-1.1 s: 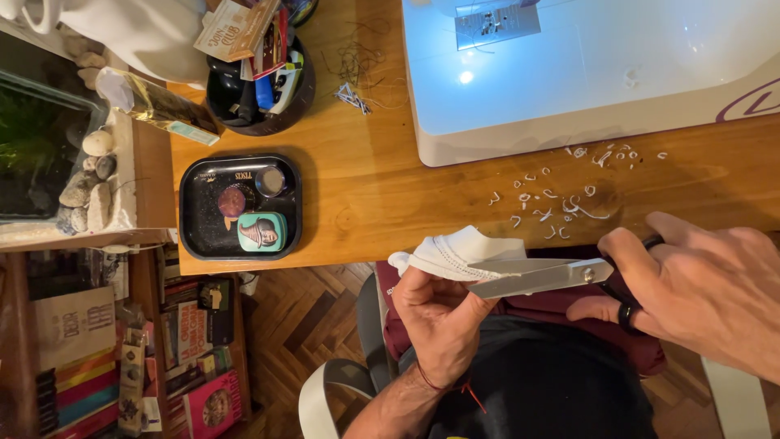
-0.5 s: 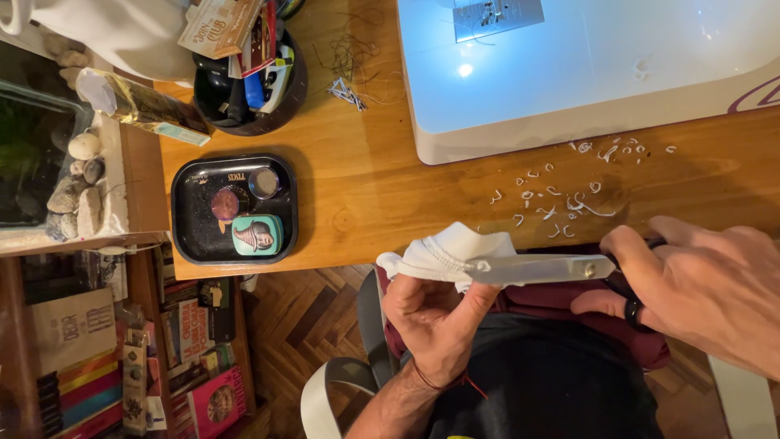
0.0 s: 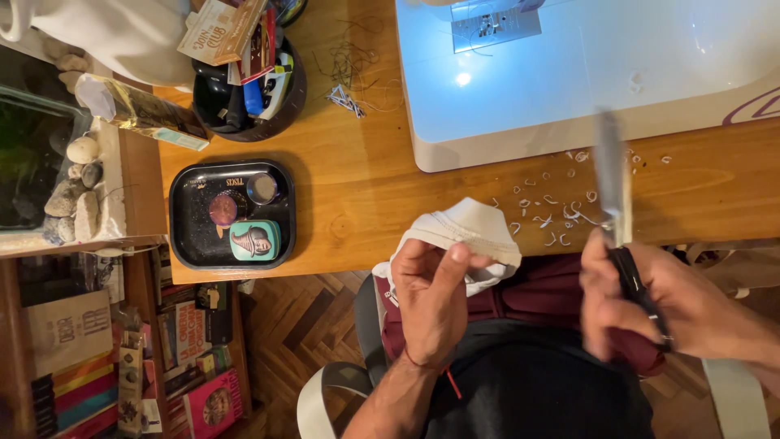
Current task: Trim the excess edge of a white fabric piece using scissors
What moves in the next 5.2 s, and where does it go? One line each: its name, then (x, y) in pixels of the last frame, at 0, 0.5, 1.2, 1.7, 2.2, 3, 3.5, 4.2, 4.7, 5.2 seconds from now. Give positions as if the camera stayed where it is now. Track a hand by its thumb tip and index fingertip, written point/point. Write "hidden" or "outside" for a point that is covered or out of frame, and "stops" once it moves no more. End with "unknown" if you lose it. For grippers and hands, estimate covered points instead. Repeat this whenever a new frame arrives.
white fabric piece: (458, 237) (477, 276) (435, 280) (441, 275) stops
black-handled metal scissors: (615, 232) (642, 226) (566, 293) (553, 300) (547, 296) (556, 296) (558, 296) (560, 294) (567, 296) (582, 292)
left hand: (469, 250)/(460, 243) (450, 281)/(464, 243) (477, 307)/(454, 279) (464, 306)/(447, 272) (453, 295)/(456, 264) (459, 299)/(454, 263) (464, 303)/(461, 263) (470, 297)/(461, 269) (484, 294)/(460, 266) (488, 277)/(462, 259)
right hand: (596, 313)/(614, 292) (531, 281)/(596, 245) (556, 341)/(601, 259) (544, 347)/(607, 277) (535, 344)/(614, 282) (541, 342)/(623, 282) (544, 345)/(630, 284) (547, 341)/(634, 286) (553, 332)/(635, 286) (565, 329)/(644, 278)

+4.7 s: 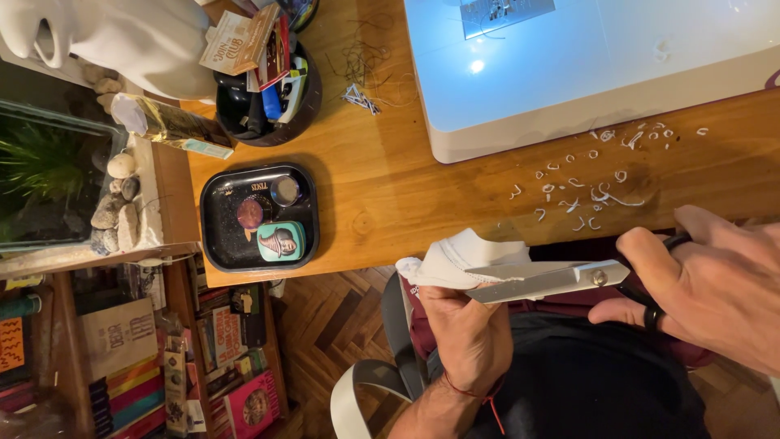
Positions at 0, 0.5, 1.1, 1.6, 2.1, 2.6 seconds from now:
white fabric piece: (466, 259) (463, 257) (496, 229) (545, 230) (501, 260) (454, 274)
black-handled metal scissors: (597, 277) (613, 273) (628, 253) (767, 200) (711, 234) (611, 276)
left hand: (507, 276)/(480, 250) (510, 260)/(482, 244) (553, 236)/(526, 221) (594, 257)/(569, 240) (528, 282)/(506, 252) (514, 307)/(491, 272)
right hand: (584, 316)/(672, 262) (597, 312)/(681, 254) (630, 314)/(671, 240) (661, 285)/(678, 228) (587, 300)/(646, 227) (593, 327)/(647, 234)

